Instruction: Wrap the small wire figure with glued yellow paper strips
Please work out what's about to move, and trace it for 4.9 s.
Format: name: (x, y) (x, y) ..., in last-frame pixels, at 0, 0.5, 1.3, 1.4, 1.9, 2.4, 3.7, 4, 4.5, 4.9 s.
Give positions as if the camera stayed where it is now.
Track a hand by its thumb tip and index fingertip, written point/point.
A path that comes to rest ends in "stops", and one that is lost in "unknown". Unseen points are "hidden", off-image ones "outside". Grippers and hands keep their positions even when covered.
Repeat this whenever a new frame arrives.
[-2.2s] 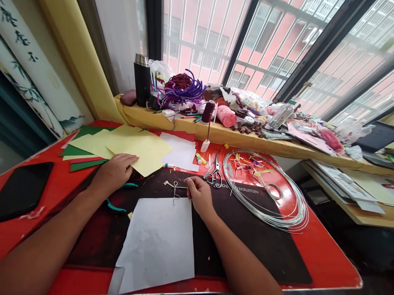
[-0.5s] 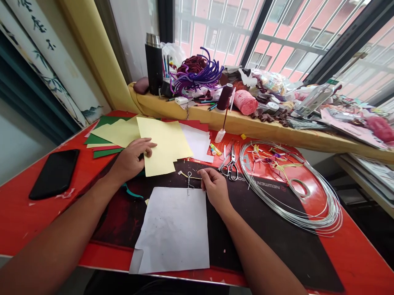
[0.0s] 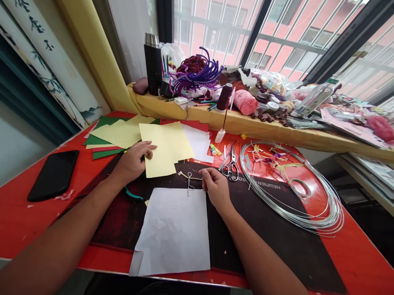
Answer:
notched yellow paper sheet: (164, 147) (164, 149) (165, 148) (166, 148) (176, 154) (182, 155) stops
left hand: (145, 159)/(147, 159) (145, 160)/(148, 161) (144, 162)/(149, 162) (144, 162)/(149, 162) (153, 167)/(158, 168) (158, 166)/(163, 170) stops

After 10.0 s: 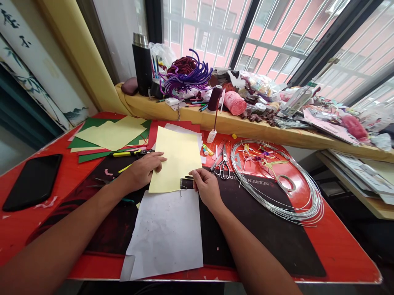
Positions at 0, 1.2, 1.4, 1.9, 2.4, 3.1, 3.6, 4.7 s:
notched yellow paper sheet: (175, 158) (155, 144) (150, 140) (145, 137) (152, 142) (157, 150) (154, 151) (167, 152)
metal scissors: (223, 165) (223, 165) (223, 165) (223, 165) (223, 165) (221, 164) (225, 161) (206, 178)
right hand: (192, 170)/(189, 177) (197, 168)/(193, 173) (196, 168)/(194, 172) (194, 169)/(192, 174) (218, 159)/(217, 162) (220, 168)/(220, 163) (221, 168)/(222, 162) (199, 174)/(200, 172)

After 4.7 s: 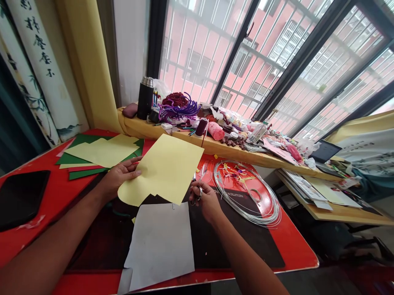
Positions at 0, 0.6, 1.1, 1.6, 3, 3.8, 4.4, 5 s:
notched yellow paper sheet: (165, 169) (174, 168) (174, 161) (154, 156) (167, 162) (172, 166) stops
metal scissors: (199, 188) (197, 187) (192, 190) (183, 201) (160, 206) (163, 205) stops
left hand: (144, 170)/(145, 158) (149, 177)/(152, 167) (138, 163)/(135, 165) (129, 161)/(124, 162) (132, 161)/(131, 162) (141, 163)/(140, 162) stops
right hand: (193, 186)/(192, 185) (192, 178)/(193, 182) (189, 183)/(190, 186) (182, 207)/(180, 196) (162, 217)/(158, 201) (165, 214)/(162, 199) (166, 212)/(163, 198) (167, 211)/(163, 198)

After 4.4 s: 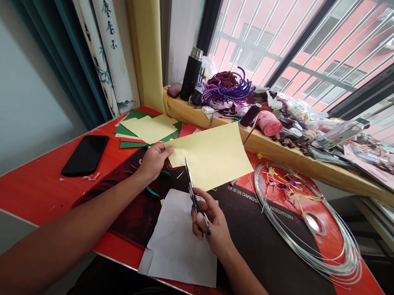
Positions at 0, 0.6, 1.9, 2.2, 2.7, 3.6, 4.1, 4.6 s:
notched yellow paper sheet: (211, 156) (209, 156) (213, 158) (213, 158) (212, 159) (204, 145) (202, 117) (221, 143)
metal scissors: (194, 197) (194, 198) (194, 198) (194, 198) (194, 198) (193, 203) (218, 188) (234, 188)
left hand: (178, 147)/(177, 147) (178, 147)/(176, 145) (180, 149)/(179, 148) (181, 149)/(179, 147) (180, 149)/(179, 147) (171, 144)/(167, 145) (180, 153)/(178, 144) (194, 173)/(192, 161)
right hand: (195, 210)/(193, 190) (196, 210)/(193, 190) (196, 209)/(193, 190) (195, 210)/(193, 190) (194, 211)/(193, 191) (194, 219)/(188, 197) (216, 187)/(210, 179) (230, 176)/(227, 177)

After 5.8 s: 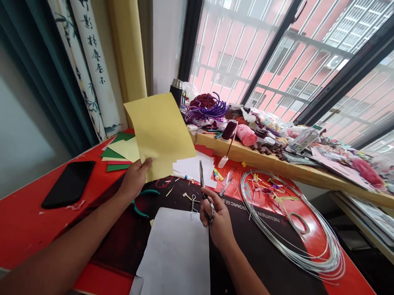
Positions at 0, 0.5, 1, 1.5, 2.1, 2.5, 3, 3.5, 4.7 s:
notched yellow paper sheet: hidden (148, 124) (154, 133) (162, 138) (165, 138) (165, 140) (165, 140) (165, 140) (164, 144)
metal scissors: (204, 193) (185, 205) (183, 209) (185, 204) stops
right hand: (204, 198)/(200, 191) (188, 220)/(183, 197) (181, 225)/(180, 200) (186, 220)/(184, 196) stops

